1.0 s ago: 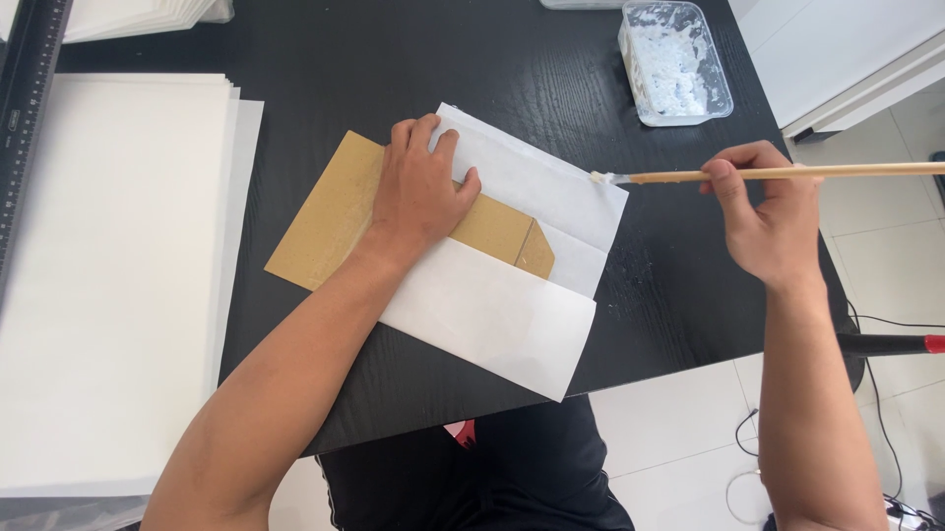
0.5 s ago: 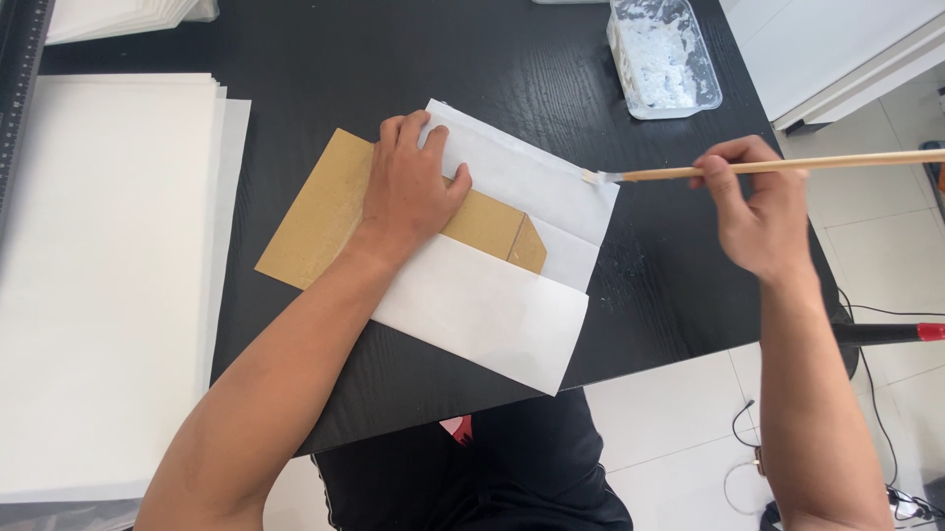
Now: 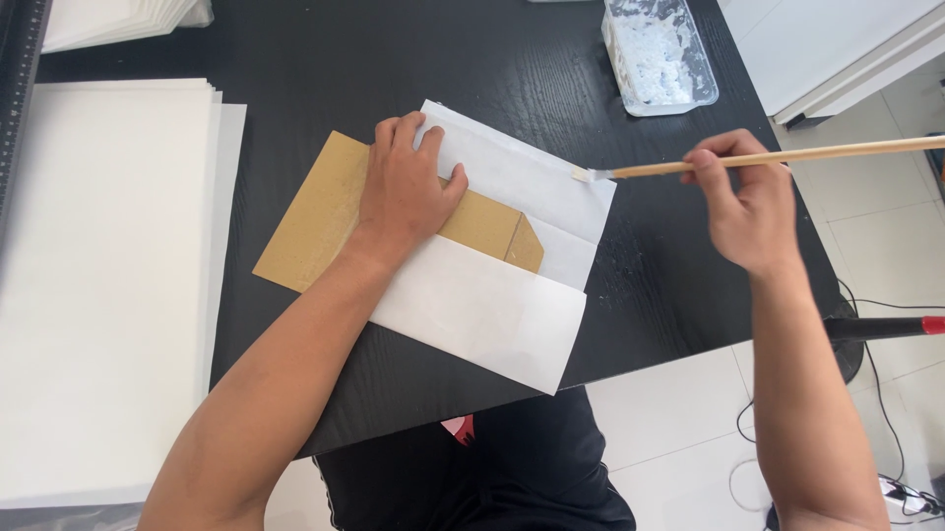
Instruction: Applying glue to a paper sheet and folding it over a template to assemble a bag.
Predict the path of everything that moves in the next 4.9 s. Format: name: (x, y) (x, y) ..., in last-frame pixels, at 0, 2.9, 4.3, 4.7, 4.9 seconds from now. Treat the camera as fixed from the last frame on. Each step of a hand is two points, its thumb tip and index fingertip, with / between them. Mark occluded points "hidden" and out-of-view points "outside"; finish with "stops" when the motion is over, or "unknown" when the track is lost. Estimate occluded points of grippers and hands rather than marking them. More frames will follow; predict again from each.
wooden-handled glue brush: (765, 158) (721, 133) stops
folded white paper sheet (bag): (493, 268) (487, 261) (488, 258) (478, 256) (478, 254)
brown cardboard template: (350, 214) (371, 198) stops
left hand: (457, 164)/(437, 134) (404, 336)/(400, 325) (408, 334)/(409, 314) (402, 334)/(404, 315) (399, 333)/(404, 317)
right hand: (699, 150)/(690, 161) (809, 376)/(798, 372) (615, 147)/(612, 123) (528, 125)/(528, 134) (531, 120)/(530, 128)

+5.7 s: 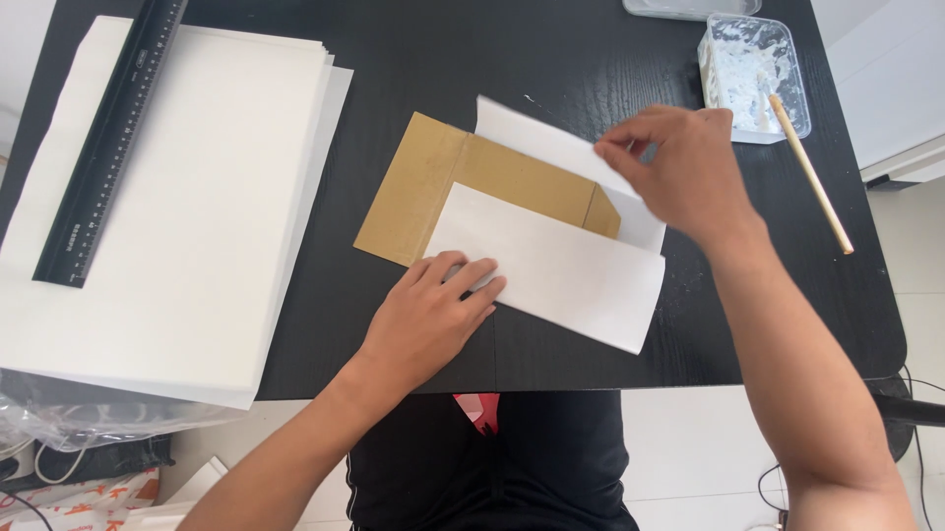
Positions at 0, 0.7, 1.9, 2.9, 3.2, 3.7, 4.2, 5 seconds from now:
folded white paper sheet (bag): (543, 233) (550, 228) (548, 226) (554, 222) (553, 219) (558, 228) (501, 252) (490, 248)
brown cardboard template: (443, 180) (420, 180) (421, 179) (422, 176) (421, 177) (421, 167) (477, 117) (485, 112)
left hand: (489, 303)/(497, 283) (516, 292)/(523, 255) (517, 290)/(523, 253) (519, 289)/(517, 261) (518, 290)/(523, 255) (483, 258)/(465, 222) (460, 170)/(466, 145) (475, 176)/(480, 153)
right hand: (596, 147)/(599, 147) (577, 218)/(574, 217) (573, 234)/(570, 236) (492, 266)/(523, 200) (567, 297)/(615, 243) (676, 249)/(678, 214) (557, 191)/(549, 165) (511, 184)/(496, 144)

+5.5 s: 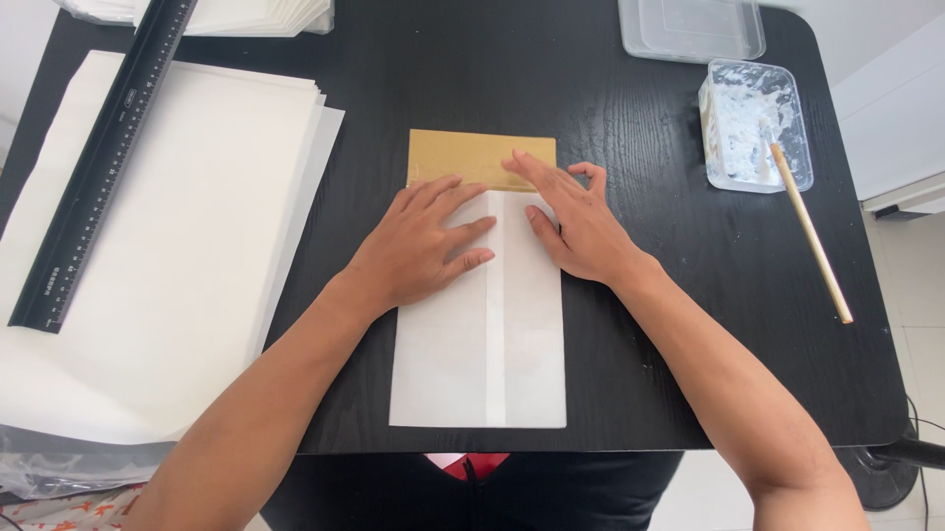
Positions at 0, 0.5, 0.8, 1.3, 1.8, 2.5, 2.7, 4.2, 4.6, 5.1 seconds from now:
folded white paper sheet (bag): (480, 302) (476, 306) (476, 304) (463, 302) (443, 295) (442, 289) (444, 293) (450, 274) stops
brown cardboard template: (481, 158) (488, 162) (490, 162) (495, 161) (507, 166) (501, 161) (511, 167) (497, 153) stops
left hand: (491, 252)/(492, 224) (472, 234)/(475, 209) (452, 210)/(436, 183) (448, 212)/(432, 177) (446, 208)/(441, 178) (447, 207)/(441, 176) (448, 209)/(443, 178) (438, 195)/(433, 165) stops
right hand: (528, 211)/(510, 158) (517, 234)/(485, 184) (525, 234)/(497, 179) (507, 259)/(489, 209) (489, 318)/(462, 245) (488, 277)/(488, 197) (472, 328)/(449, 243) (464, 520)/(384, 419) (457, 471)/(401, 360) (454, 431)/(414, 308)

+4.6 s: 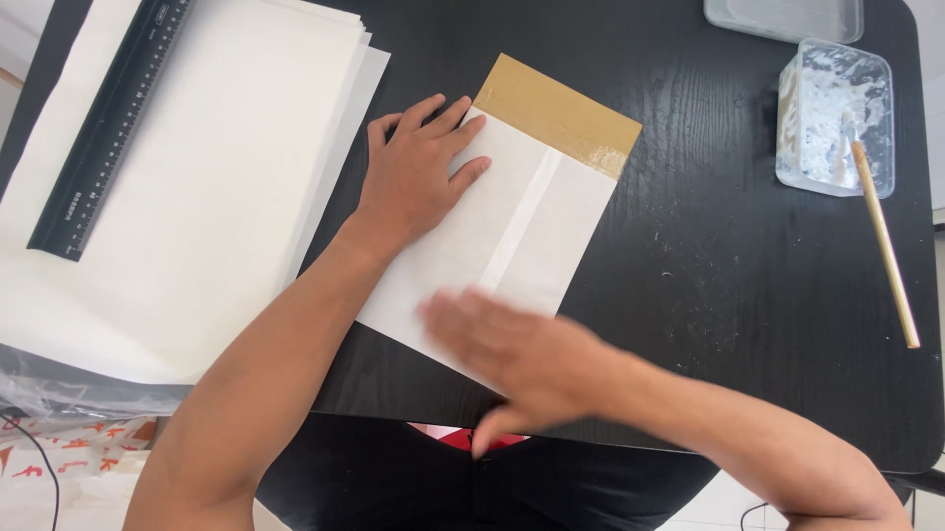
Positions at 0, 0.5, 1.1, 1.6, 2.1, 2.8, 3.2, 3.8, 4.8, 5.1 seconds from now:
folded white paper sheet (bag): (487, 248) (489, 249) (485, 249) (487, 248) (491, 251) (495, 249) (495, 261) (533, 271) stops
left hand: (482, 159)/(479, 125) (485, 159)/(482, 127) (483, 163)/(480, 128) (486, 162)/(478, 128) (483, 165)/(476, 125) (484, 166)/(476, 130) (484, 168)/(475, 133) (481, 213)/(490, 171) (459, 354)/(473, 297) (424, 419)/(423, 394)
right hand: (478, 453)/(429, 332) (477, 411)/(447, 280) (525, 230)/(558, 151) (526, 217)/(560, 138) (416, 495)/(368, 396) (524, 234)/(534, 169) (484, 396)/(461, 325) (515, 484)/(482, 372) (560, 410)/(565, 328) (517, 494)/(505, 445)

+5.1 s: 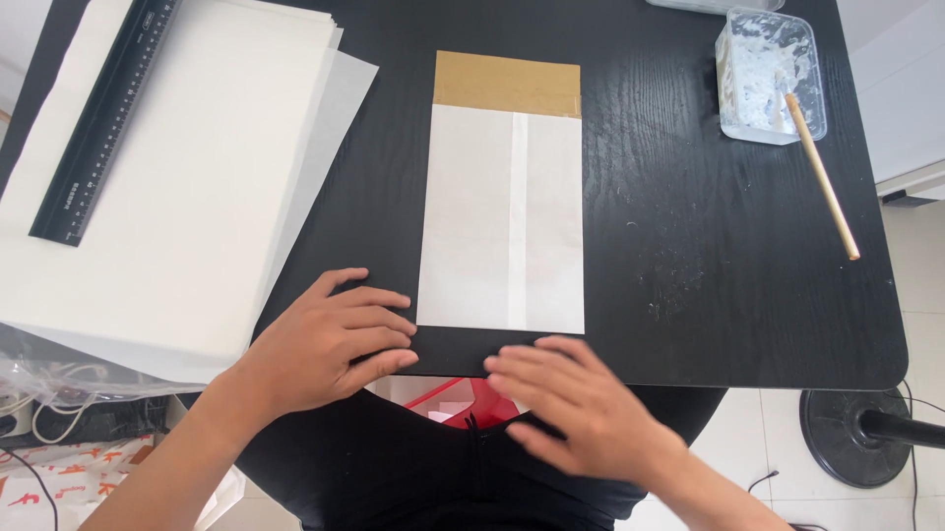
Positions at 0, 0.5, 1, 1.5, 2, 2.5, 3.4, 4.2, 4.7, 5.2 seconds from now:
brown cardboard template: (508, 84) (506, 88) (495, 88) stops
left hand: (412, 359)/(411, 341) (455, 265)/(464, 252) (442, 262)/(453, 257) (422, 326)/(428, 303) (409, 300)/(425, 278) (392, 311)/(413, 320) (450, 225)/(458, 235) (479, 261)/(468, 255) (586, 268)/(577, 244) (493, 268)/(488, 256)
right hand: (505, 422)/(489, 375) (432, 401)/(464, 331) (424, 377)/(451, 300) (430, 384)/(454, 308) (433, 380)/(461, 321) (433, 381)/(460, 320) (429, 358)/(463, 286) (422, 369)/(462, 309) (433, 368)/(466, 312) (432, 369)/(466, 317)

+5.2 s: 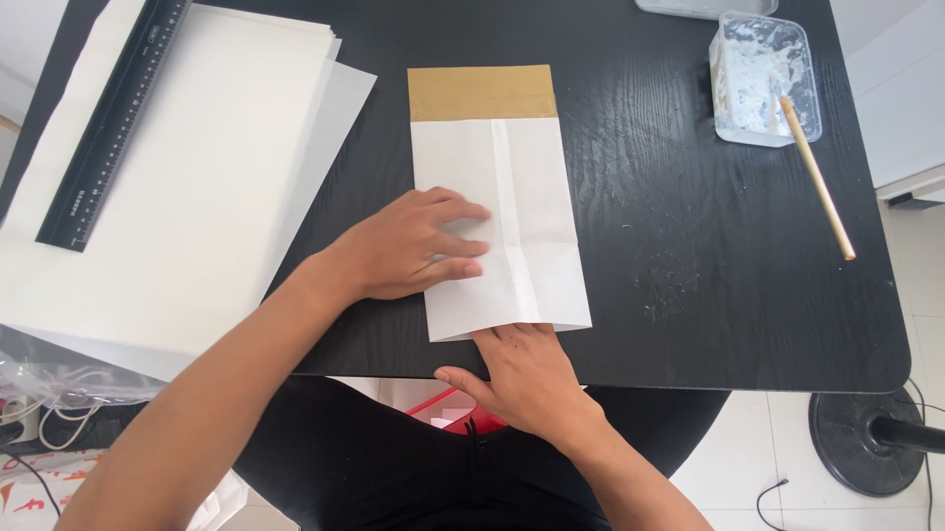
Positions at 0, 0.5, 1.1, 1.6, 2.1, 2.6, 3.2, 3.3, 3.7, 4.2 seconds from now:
folded white paper sheet (bag): (496, 221) (491, 222) (487, 218) (491, 227) (491, 229) (487, 230) (480, 219) (481, 218) (481, 211) (484, 205)
brown cardboard template: (483, 93) (468, 92) (452, 93) (469, 100) (468, 101) (448, 104) (440, 102) (441, 100) (442, 95) (432, 95)
left hand: (489, 268)/(485, 257) (437, 262)/(419, 267) (427, 249)/(420, 270) (413, 249)/(421, 269) (412, 253)/(424, 269) (418, 273)/(422, 278) (450, 251)/(442, 264) (453, 248)/(445, 259) (455, 245)/(448, 255) (461, 255)/(469, 256)
right hand: (428, 370)/(464, 318) (430, 364)/(462, 300) (439, 358)/(459, 305) (434, 391)/(423, 383) (450, 372)/(423, 357) (480, 384)/(461, 374) (521, 357)/(503, 342) (517, 351)/(503, 336) (518, 331)/(506, 315) (514, 327)/(522, 317)

